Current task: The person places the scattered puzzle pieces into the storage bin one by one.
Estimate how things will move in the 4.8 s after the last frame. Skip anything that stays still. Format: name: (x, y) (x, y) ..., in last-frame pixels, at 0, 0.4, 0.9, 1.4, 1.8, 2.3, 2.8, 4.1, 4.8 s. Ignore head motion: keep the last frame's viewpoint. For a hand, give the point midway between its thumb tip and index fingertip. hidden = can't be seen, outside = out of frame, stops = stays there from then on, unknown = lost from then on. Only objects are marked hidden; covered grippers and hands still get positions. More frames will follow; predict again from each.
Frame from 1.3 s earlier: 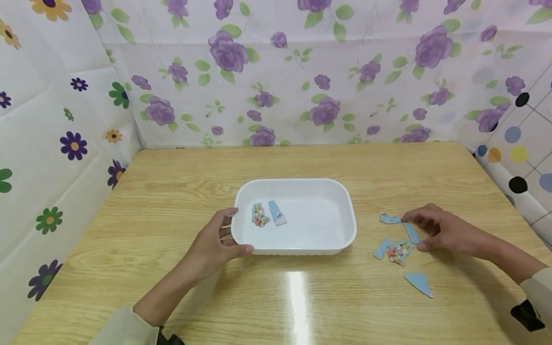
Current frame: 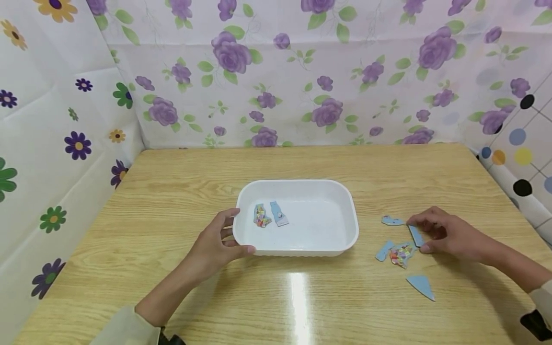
narrow light blue puzzle piece: (417, 236) (416, 229) (417, 205) (409, 192) (397, 188) (371, 173) (349, 176) (305, 192) (294, 202)
right hand: (405, 232) (405, 226) (408, 202) (400, 191) (387, 186) (364, 173) (341, 175) (299, 193) (288, 202)

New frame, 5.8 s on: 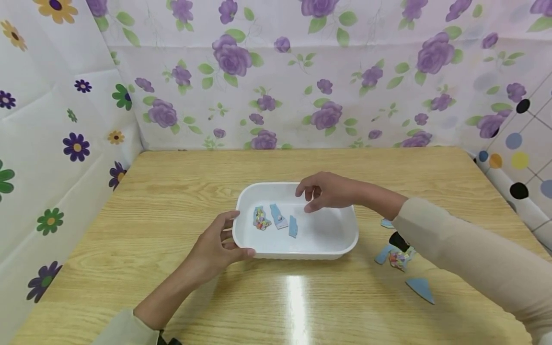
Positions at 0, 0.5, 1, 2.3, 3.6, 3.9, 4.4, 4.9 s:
right hand: (298, 204) (310, 202) (329, 188) (384, 212) (382, 222) (383, 222) (383, 224) (378, 214)

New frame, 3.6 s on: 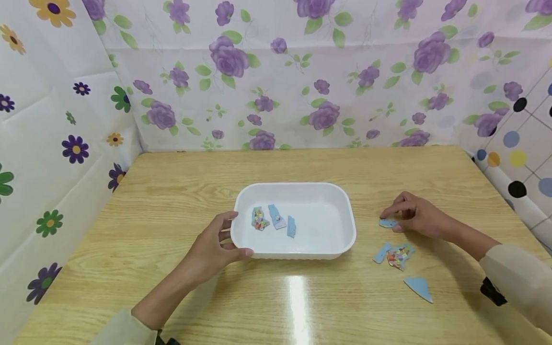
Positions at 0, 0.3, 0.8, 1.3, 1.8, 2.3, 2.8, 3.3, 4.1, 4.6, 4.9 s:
small curved blue puzzle piece: (389, 223) (390, 224) (392, 226) (385, 217) (383, 209) (382, 208) (376, 187) (366, 178) (325, 190) (307, 203) (309, 218)
right hand: (380, 221) (381, 221) (381, 223) (376, 213) (375, 206) (374, 204) (369, 185) (359, 174) (320, 189) (301, 200) (298, 198)

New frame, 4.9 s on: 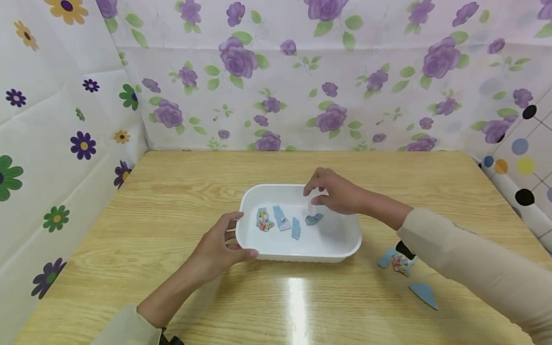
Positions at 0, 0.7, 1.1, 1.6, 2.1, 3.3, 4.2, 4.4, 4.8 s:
right hand: (305, 199) (319, 190) (331, 187) (347, 190) (361, 196) (396, 229) (414, 268) (416, 274) (419, 287)

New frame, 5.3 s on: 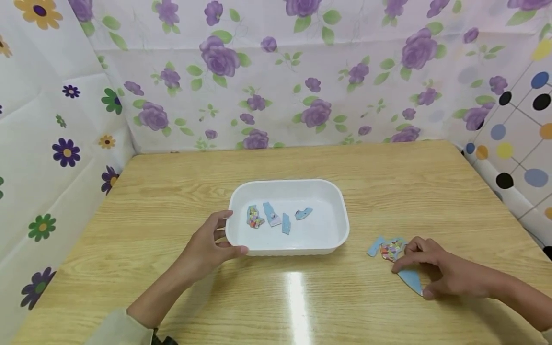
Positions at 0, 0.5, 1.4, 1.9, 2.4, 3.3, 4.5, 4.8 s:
triangular blue puzzle piece: (411, 280) (411, 280) (413, 269) (411, 255) (402, 236) (366, 203) (320, 198) (316, 216)
right hand: (400, 278) (400, 281) (401, 269) (398, 253) (388, 237) (354, 205) (311, 201) (310, 201)

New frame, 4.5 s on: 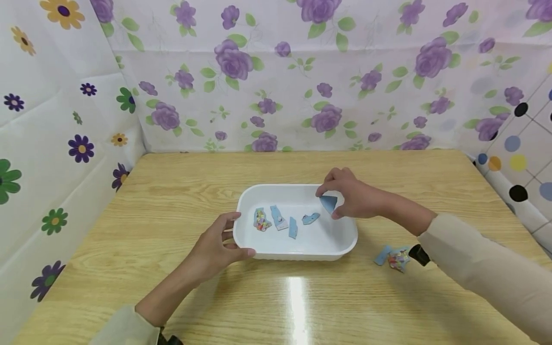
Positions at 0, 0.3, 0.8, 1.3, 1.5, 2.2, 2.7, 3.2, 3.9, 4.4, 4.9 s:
triangular blue puzzle piece: (329, 203) (325, 221) stops
right hand: (320, 206) (319, 205) (326, 199) (347, 195) (359, 196) (391, 216) (396, 233) (394, 254) (397, 253) (396, 252) (395, 247)

